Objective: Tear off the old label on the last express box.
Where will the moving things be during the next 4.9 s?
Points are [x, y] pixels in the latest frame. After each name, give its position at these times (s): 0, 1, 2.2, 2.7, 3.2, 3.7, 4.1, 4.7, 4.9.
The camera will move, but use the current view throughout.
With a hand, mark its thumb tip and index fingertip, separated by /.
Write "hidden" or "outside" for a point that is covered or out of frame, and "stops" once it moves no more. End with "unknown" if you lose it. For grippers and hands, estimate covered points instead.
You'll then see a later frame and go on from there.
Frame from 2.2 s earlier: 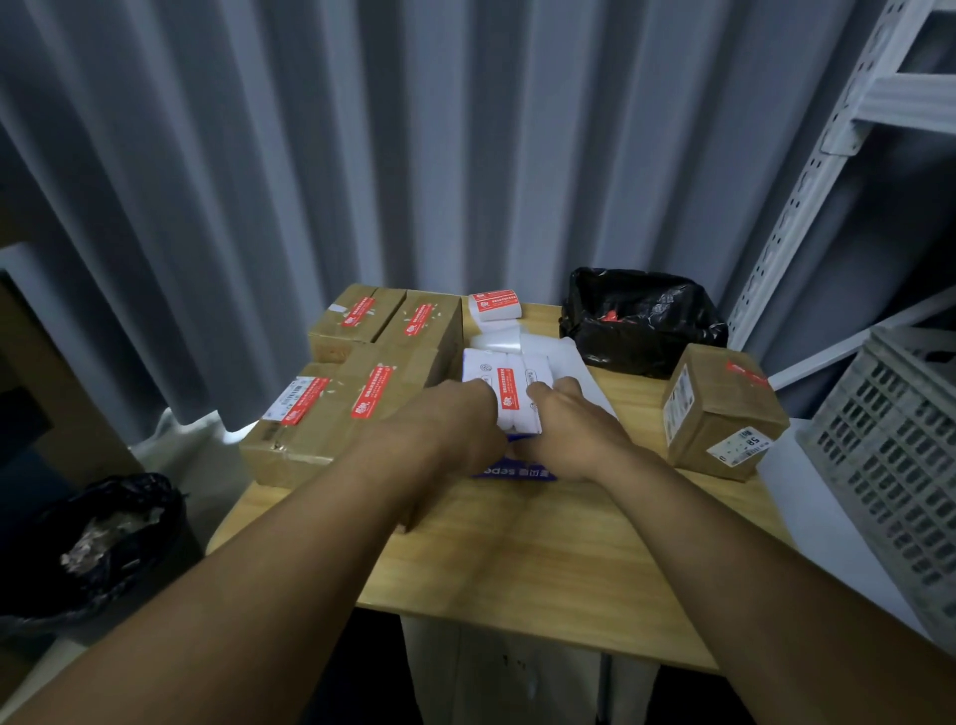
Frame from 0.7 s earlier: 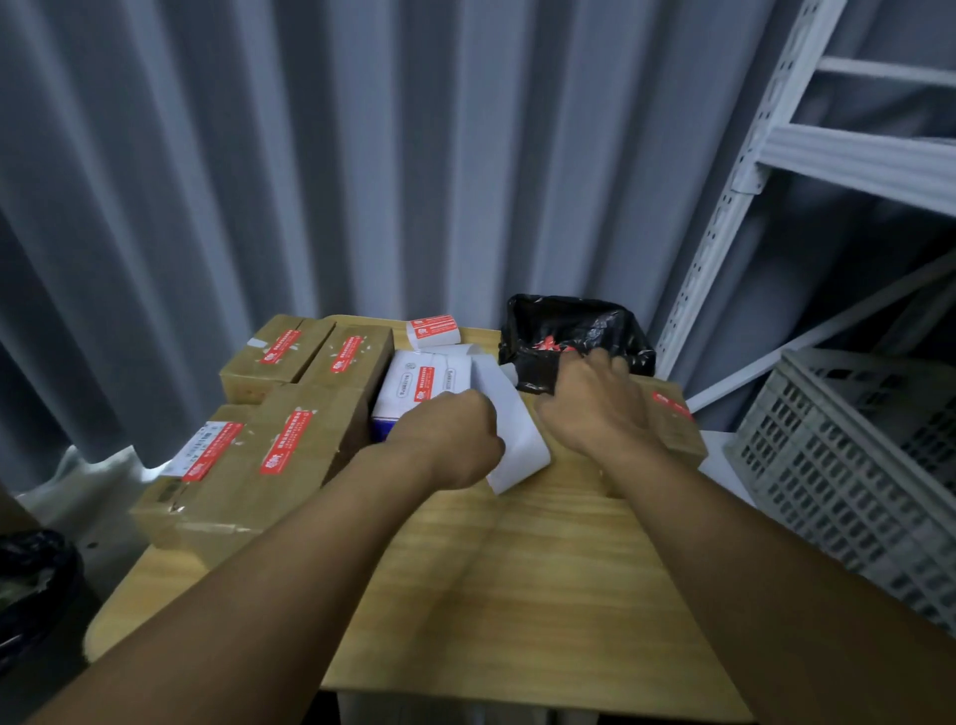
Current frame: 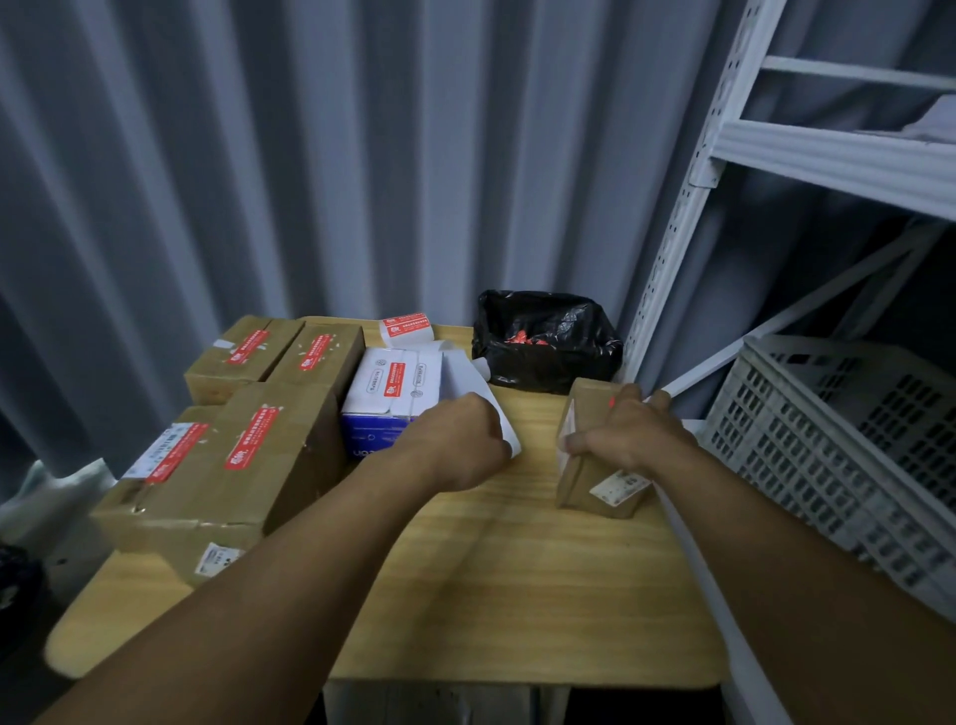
small brown cardboard box: [606, 448] [549, 491] [494, 415] [496, 418] [489, 417] [481, 421] [474, 418] [474, 404] [474, 404]
red label sticker: hidden [575, 461] [486, 386] [487, 390] [491, 392] [491, 394] [496, 399] stops
left hand: [498, 443]/[493, 438] [539, 490]/[523, 446] [505, 450]/[459, 419] [513, 455]/[458, 422] [511, 455]/[446, 411] [502, 456]/[441, 413] [501, 456]/[429, 401] [500, 458]/[420, 392] [496, 459]/[418, 391]
right hand: [559, 443]/[628, 390] [582, 441]/[602, 444] [526, 415]/[517, 414] [506, 413]/[514, 416] [512, 418]/[516, 410] [507, 410]/[508, 414] [513, 418]/[508, 422] stops

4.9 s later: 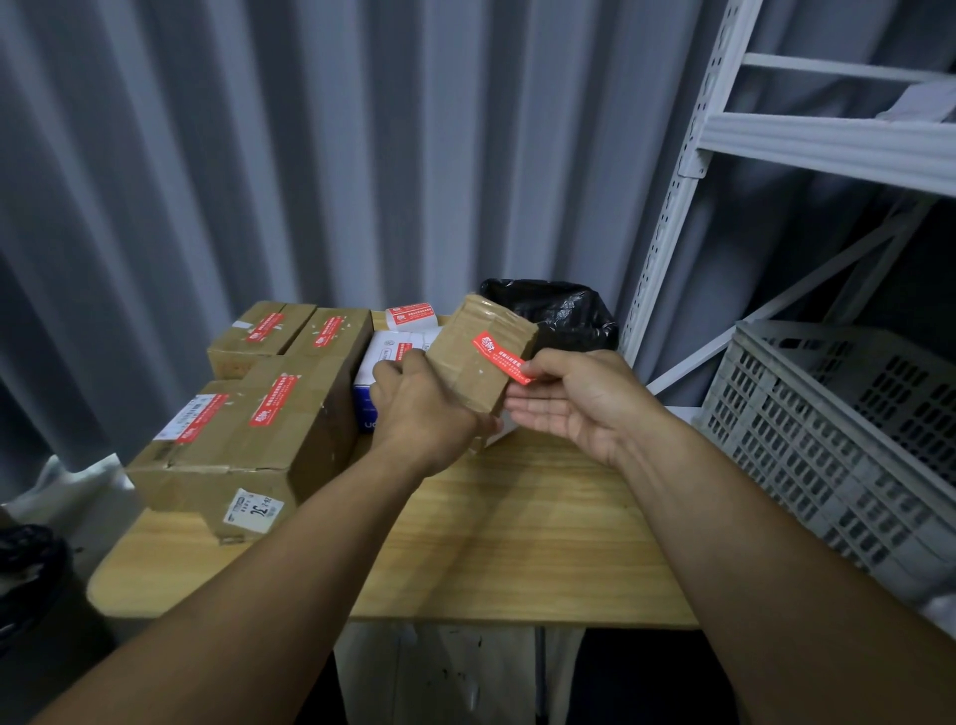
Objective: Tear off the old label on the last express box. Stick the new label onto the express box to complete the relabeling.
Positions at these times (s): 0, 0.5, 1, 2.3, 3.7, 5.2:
small brown cardboard box: [478, 366] [476, 364] [475, 366] [468, 467] stops
red label sticker: [502, 357] [508, 360] [509, 363] [490, 392] [472, 412] [468, 431]
left hand: [499, 415]/[426, 357] [493, 424]/[426, 353] [480, 427]/[423, 349] [414, 463]/[441, 416] [434, 408]/[431, 415] [436, 420]/[426, 400]
right hand: [519, 376]/[513, 383] [527, 375]/[509, 383] [526, 379]/[509, 388] [512, 401]/[514, 404] [494, 408]/[502, 415] [487, 426]/[502, 409]

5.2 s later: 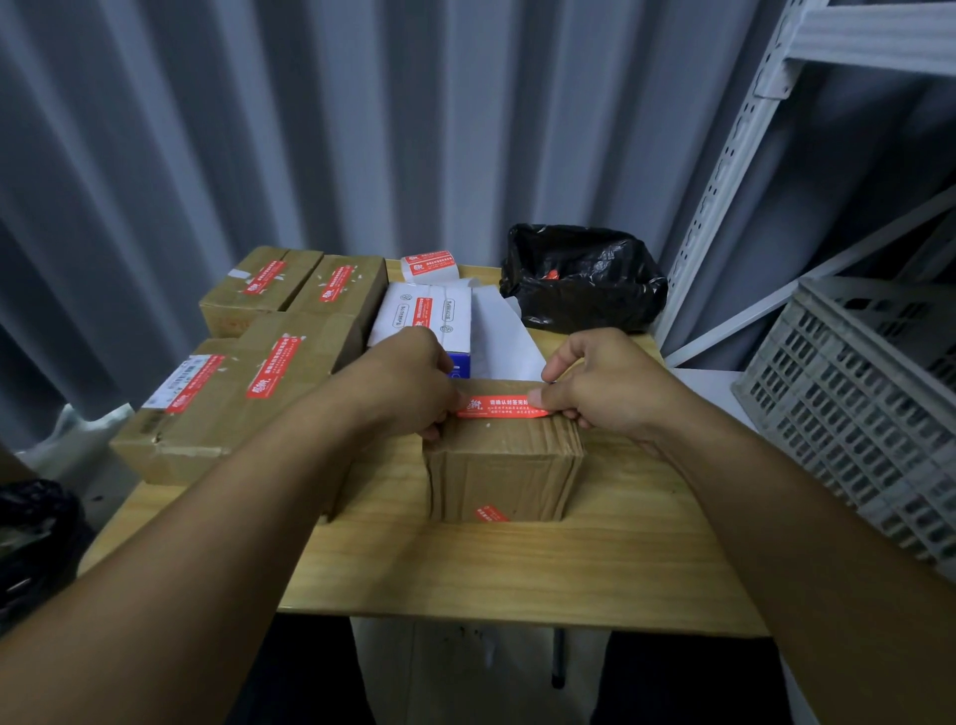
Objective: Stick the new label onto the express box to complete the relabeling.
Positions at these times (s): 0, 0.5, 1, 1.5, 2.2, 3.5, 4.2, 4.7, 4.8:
left hand: [464, 394]/[451, 368] [454, 396]/[453, 385] [455, 397]/[449, 379] [456, 398]/[452, 370] [468, 399]/[461, 391] [440, 384]/[447, 384] [467, 387]/[452, 380] [455, 393]/[459, 383] [455, 394]/[461, 386]
right hand: [523, 401]/[542, 382] [522, 405]/[542, 389] [525, 409]/[545, 397] [528, 386]/[559, 379] [508, 390]/[552, 371] [443, 391]/[530, 371] [499, 390]/[553, 378] [552, 386]/[548, 378] [551, 378]/[545, 383]

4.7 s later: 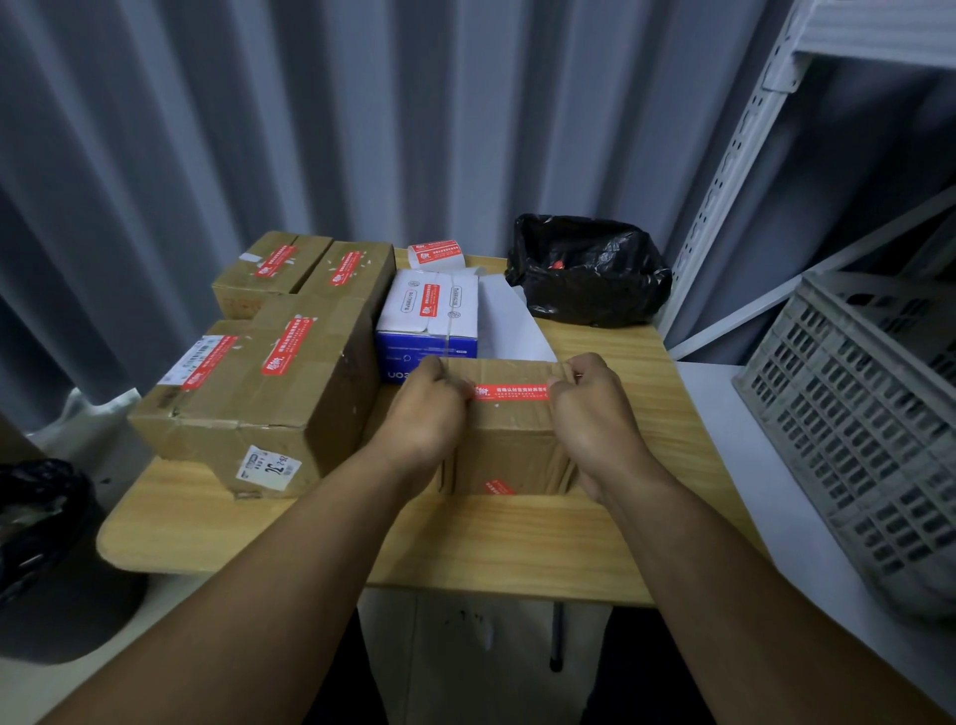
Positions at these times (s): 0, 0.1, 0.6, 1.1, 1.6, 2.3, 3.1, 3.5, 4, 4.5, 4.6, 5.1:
small brown cardboard box: [508, 428] [508, 427] [510, 429] [509, 431] [512, 427] [534, 442] [533, 453] [533, 453] [531, 452] [530, 451] [529, 450] [529, 440]
red label sticker: [499, 487] [499, 487] [501, 489] [499, 492] [505, 489] [544, 468] [544, 465] [544, 468] [545, 468] [545, 469] [546, 467] [544, 437]
left hand: [463, 375]/[467, 366] [463, 376]/[469, 368] [461, 386]/[482, 376] [468, 389]/[486, 377] [466, 436]/[457, 345] [494, 384]/[487, 406] [505, 405]/[495, 417] [504, 404]/[496, 417] [505, 405]/[494, 420] [506, 403]/[495, 419] [504, 404]/[496, 419] [528, 394]/[501, 362]
right hand: [558, 370]/[554, 362] [557, 361]/[551, 367] [558, 354]/[539, 377] [561, 370]/[541, 389] [544, 406]/[549, 380] [567, 393]/[579, 416] [534, 438]/[526, 438] [519, 445]/[527, 442] [520, 444]/[526, 443] [526, 432]/[533, 440] [530, 431]/[533, 438] [542, 390]/[545, 397]

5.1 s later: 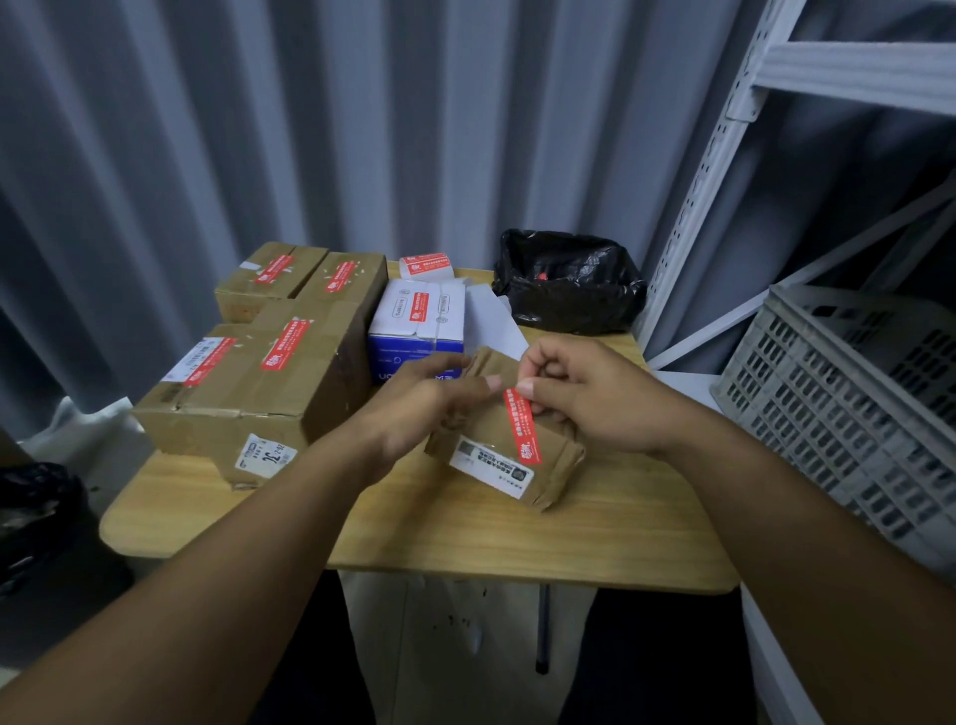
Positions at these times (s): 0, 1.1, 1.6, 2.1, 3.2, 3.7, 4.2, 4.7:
small brown cardboard box: [508, 429] [529, 436] stops
red label sticker: [521, 426] [542, 388] [540, 391] [535, 377] [543, 374] [546, 375] [552, 370] [552, 367]
left hand: [506, 386]/[483, 360] [509, 391]/[490, 379] stops
right hand: [519, 384]/[521, 389] [540, 354]/[550, 369] [534, 378]/[538, 392] [532, 357]/[531, 367] [543, 356]/[543, 365] [547, 356]/[550, 366] [555, 353]/[557, 364] [554, 351]/[555, 364]

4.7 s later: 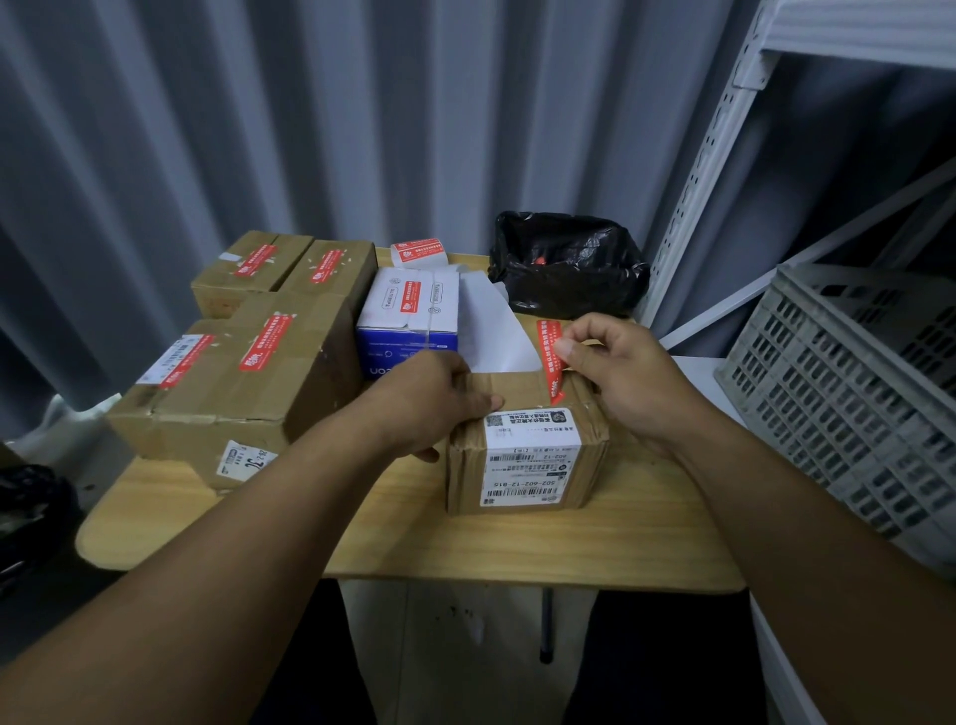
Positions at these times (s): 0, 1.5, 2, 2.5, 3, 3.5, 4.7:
small brown cardboard box: [526, 442] [501, 447] stops
red label sticker: [551, 360] [534, 291] [515, 331] [508, 351] [508, 357] [508, 394] [503, 407]
left hand: [504, 398]/[484, 380] [512, 328]/[516, 333] [489, 338]/[483, 354] [461, 362]/[468, 365] [467, 359]/[459, 365] [462, 395]/[461, 398] [471, 385]/[459, 365]
right hand: [554, 343]/[554, 357] [547, 297]/[544, 299] [537, 292]/[563, 304] [545, 340]/[553, 347] [545, 353]/[552, 359] [542, 380]/[554, 399] [530, 386]/[549, 406]

